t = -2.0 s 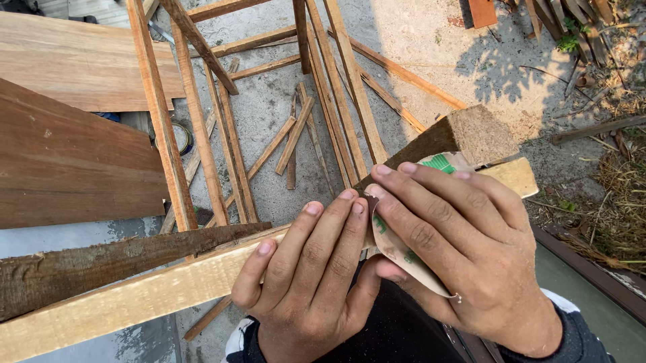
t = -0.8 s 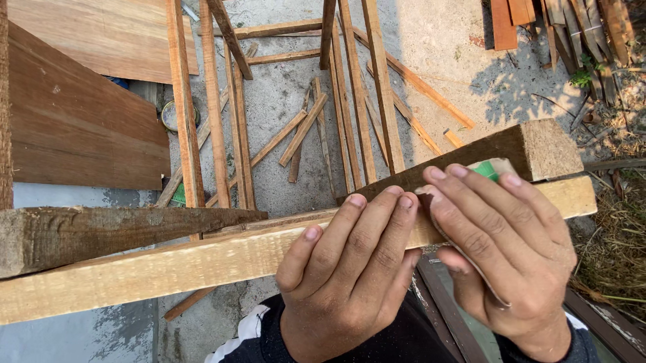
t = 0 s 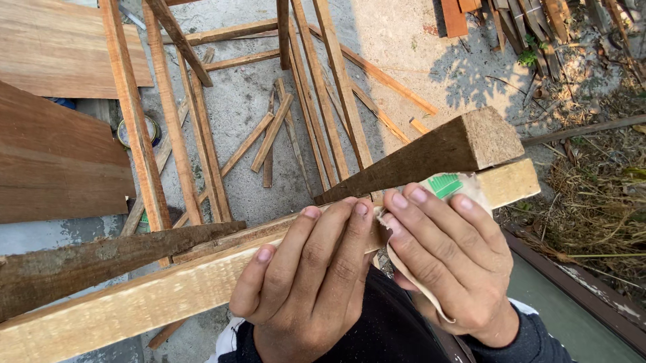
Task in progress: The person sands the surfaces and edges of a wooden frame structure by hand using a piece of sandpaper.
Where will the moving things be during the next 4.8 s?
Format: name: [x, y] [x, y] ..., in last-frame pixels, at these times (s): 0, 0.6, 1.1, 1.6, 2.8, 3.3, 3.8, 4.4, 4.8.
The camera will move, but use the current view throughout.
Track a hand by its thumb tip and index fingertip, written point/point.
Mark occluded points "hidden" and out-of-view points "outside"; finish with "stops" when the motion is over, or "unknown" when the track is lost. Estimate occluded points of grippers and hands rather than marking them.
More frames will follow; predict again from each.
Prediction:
folded sandpaper with green print: [436, 230] [478, 206] [492, 217] [491, 204] [410, 231] [364, 261] [426, 232] [420, 235] [408, 263]
left hand: [375, 239]/[365, 209] [376, 243]/[356, 205] [388, 271]/[363, 220] [349, 277]/[300, 215] [304, 267]/[290, 230] [301, 276]/[290, 232] [306, 337]/[275, 257] [305, 334]/[271, 257] [324, 337]/[279, 261]
right hand: [402, 259]/[402, 215] [428, 231]/[426, 194] [467, 224]/[459, 191] [436, 220]/[429, 183] [365, 259]/[369, 207] [338, 279]/[341, 231] [378, 246]/[382, 204] [371, 262]/[372, 215] [367, 300]/[378, 235]

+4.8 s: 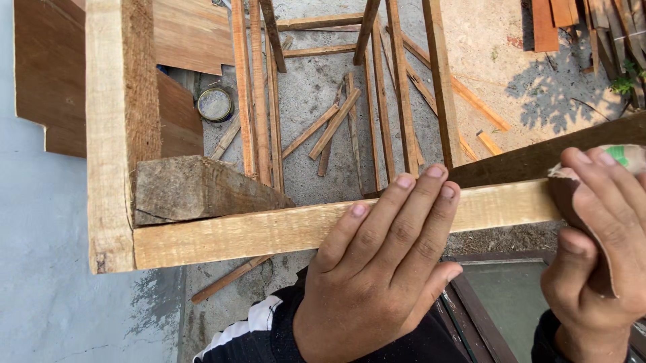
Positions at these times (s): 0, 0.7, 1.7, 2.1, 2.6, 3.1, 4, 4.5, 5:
folded sandpaper with green print: [598, 202] [419, 203] [396, 216] [393, 208] [390, 195] [429, 203] [374, 192] [330, 203] [405, 192]
left hand: [466, 273]/[451, 191] [395, 256]/[356, 182] [361, 219]/[355, 185] [372, 242]/[322, 179] [325, 246]/[338, 229] [327, 241]/[313, 170] [306, 239]/[306, 180] [287, 237]/[293, 178] [300, 238]/[301, 180]
right hand: [550, 230]/[546, 184] [357, 238]/[388, 144] [340, 247]/[377, 159] [332, 282]/[374, 141] [342, 239]/[352, 168] [388, 249]/[383, 171] [330, 199]/[361, 120] [297, 227]/[324, 144] [375, 222]/[376, 156]

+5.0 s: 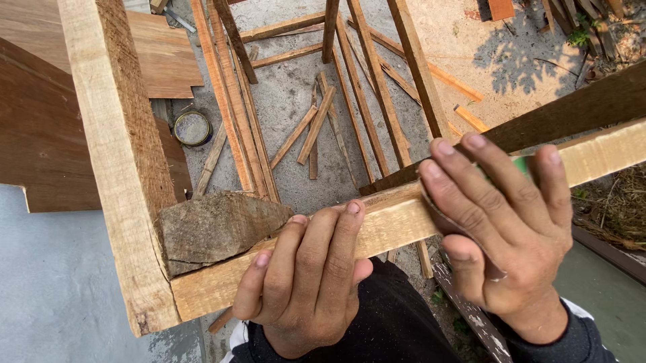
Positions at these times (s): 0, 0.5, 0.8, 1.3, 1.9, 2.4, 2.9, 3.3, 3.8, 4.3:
folded sandpaper with green print: [474, 202] [483, 203] [508, 203] [435, 238] [506, 203] [466, 203] [498, 189] [520, 185] [528, 184] [466, 208]
left hand: [372, 262]/[351, 202] [377, 262]/[355, 203] [377, 265]/[355, 207] [368, 270]/[349, 207] [375, 254]/[367, 210] [374, 255]/[395, 234] [373, 256]/[386, 235] [375, 260]/[387, 234] [366, 260]/[380, 238] [362, 263]/[381, 230]
right hand: [457, 238]/[428, 168] [432, 233]/[421, 172] [472, 208]/[453, 156] [395, 262]/[388, 200] [473, 199]/[464, 152] [439, 262]/[437, 215] [471, 236]/[464, 185] [505, 228]/[491, 178] [461, 237]/[459, 185] [426, 273]/[424, 217]

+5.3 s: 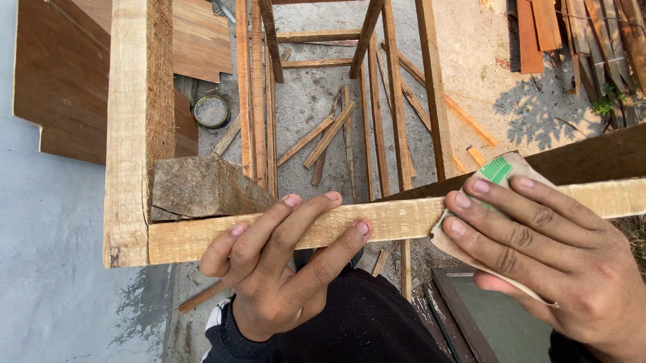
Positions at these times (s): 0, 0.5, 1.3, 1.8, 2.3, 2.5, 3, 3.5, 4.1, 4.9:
folded sandpaper with green print: [495, 214] [495, 205] [414, 227] [386, 223] [341, 237] [407, 232] [365, 233] [356, 229] [327, 238] [292, 233]
left hand: [334, 245]/[366, 225] [338, 244]/[367, 220] [253, 263]/[268, 230] [283, 269]/[294, 231] [284, 261]/[292, 231] [287, 271]/[297, 243] [301, 271]/[306, 259] [276, 260]/[263, 245] [257, 251]/[222, 243] [231, 258]/[235, 223]
right hand: [461, 278]/[436, 221] [470, 282]/[444, 224] [385, 267]/[388, 209] [352, 252]/[361, 194] [294, 285]/[302, 212] [353, 254]/[362, 192] [314, 295]/[330, 209] [307, 262]/[314, 182] [287, 253]/[293, 196] [251, 258]/[262, 216]

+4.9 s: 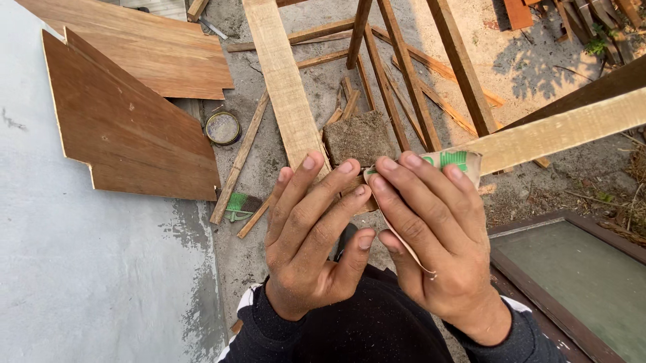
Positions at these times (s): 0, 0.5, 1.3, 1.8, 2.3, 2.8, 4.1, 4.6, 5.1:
folded sandpaper with green print: [424, 192] [479, 178] [531, 155] [505, 197] [401, 238] [323, 223] [303, 250] [265, 174] [267, 153]
left hand: [366, 230]/[363, 196] [379, 241]/[360, 219] [414, 256]/[399, 210] [293, 237]/[356, 162] [230, 176]/[312, 149] [229, 167]/[304, 159] [217, 105]/[275, 116] [208, 50]/[268, 75] [212, 42]/[269, 64]
right hand: [386, 225]/[386, 185] [451, 225]/[454, 186] [507, 196]/[494, 163] [458, 231]/[456, 205] [362, 281]/[379, 249] [291, 249]/[320, 218] [247, 258]/[287, 224] [230, 168]/[266, 136] [243, 148]/[278, 123]

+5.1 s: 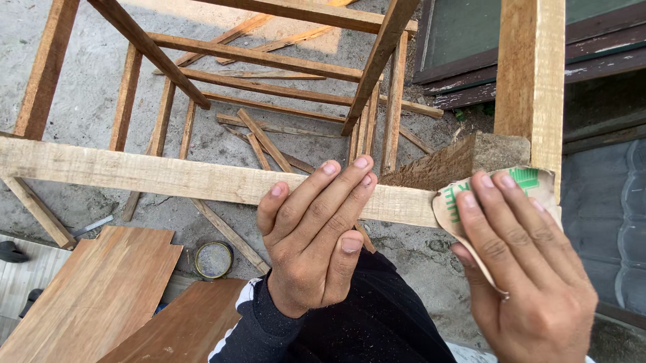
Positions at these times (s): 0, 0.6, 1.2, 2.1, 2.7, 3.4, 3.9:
folded sandpaper with green print: [493, 212] [461, 212] [475, 247] [315, 234] [346, 245] [264, 250] [271, 260]
left hand: [351, 231]/[370, 174] [350, 230]/[366, 170] [260, 252]/[266, 203] [233, 249]/[232, 200] [215, 271]/[228, 224] [188, 260]/[205, 206] [179, 273]/[195, 216]
right hand: [448, 237]/[454, 188] [411, 249]/[408, 202] [419, 274]/[445, 210] [274, 256]/[293, 190] [299, 263]/[325, 190] [216, 284]/[253, 207] [233, 267]/[264, 209]

